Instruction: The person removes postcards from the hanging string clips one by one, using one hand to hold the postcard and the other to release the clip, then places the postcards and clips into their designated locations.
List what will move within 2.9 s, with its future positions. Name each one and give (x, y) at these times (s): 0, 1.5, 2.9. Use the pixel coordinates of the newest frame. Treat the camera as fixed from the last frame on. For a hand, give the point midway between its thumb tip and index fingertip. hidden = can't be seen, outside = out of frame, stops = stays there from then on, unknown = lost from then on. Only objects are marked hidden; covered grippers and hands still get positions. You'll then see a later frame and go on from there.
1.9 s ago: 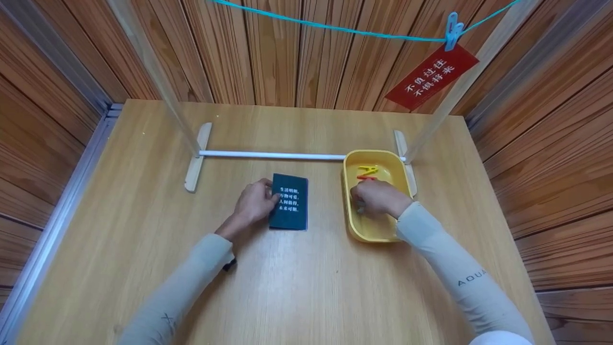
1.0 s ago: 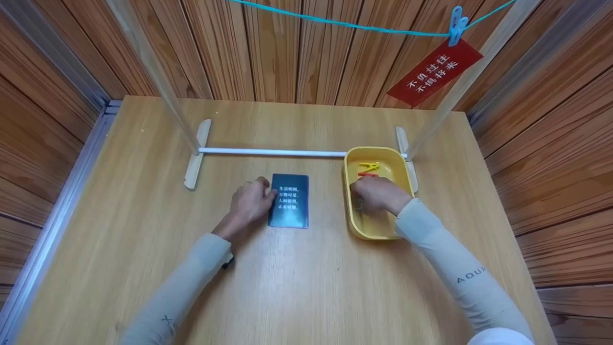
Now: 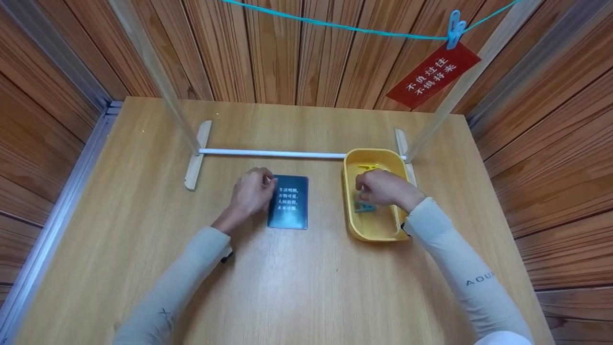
left hand: (280, 179) (333, 119) (390, 81)
right hand: (362, 196) (370, 165) (459, 54)

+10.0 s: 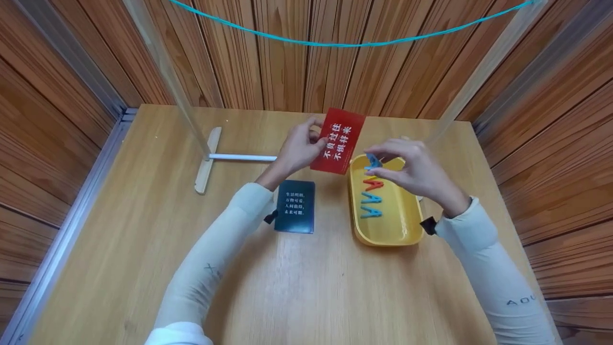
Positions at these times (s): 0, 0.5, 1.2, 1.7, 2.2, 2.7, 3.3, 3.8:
red postcard with white text: (338, 141) (322, 153) (309, 168) (303, 180) (295, 189) (293, 199) (295, 205) (296, 206)
light blue clothespin: (373, 163) (364, 187) (367, 204) hidden hidden hidden hidden hidden
left hand: (334, 135) (317, 147) (305, 161) (299, 173) (291, 182) (288, 192) (288, 197) (287, 197)
right hand: (371, 166) (359, 190) (369, 210) (371, 227) (371, 230) stops

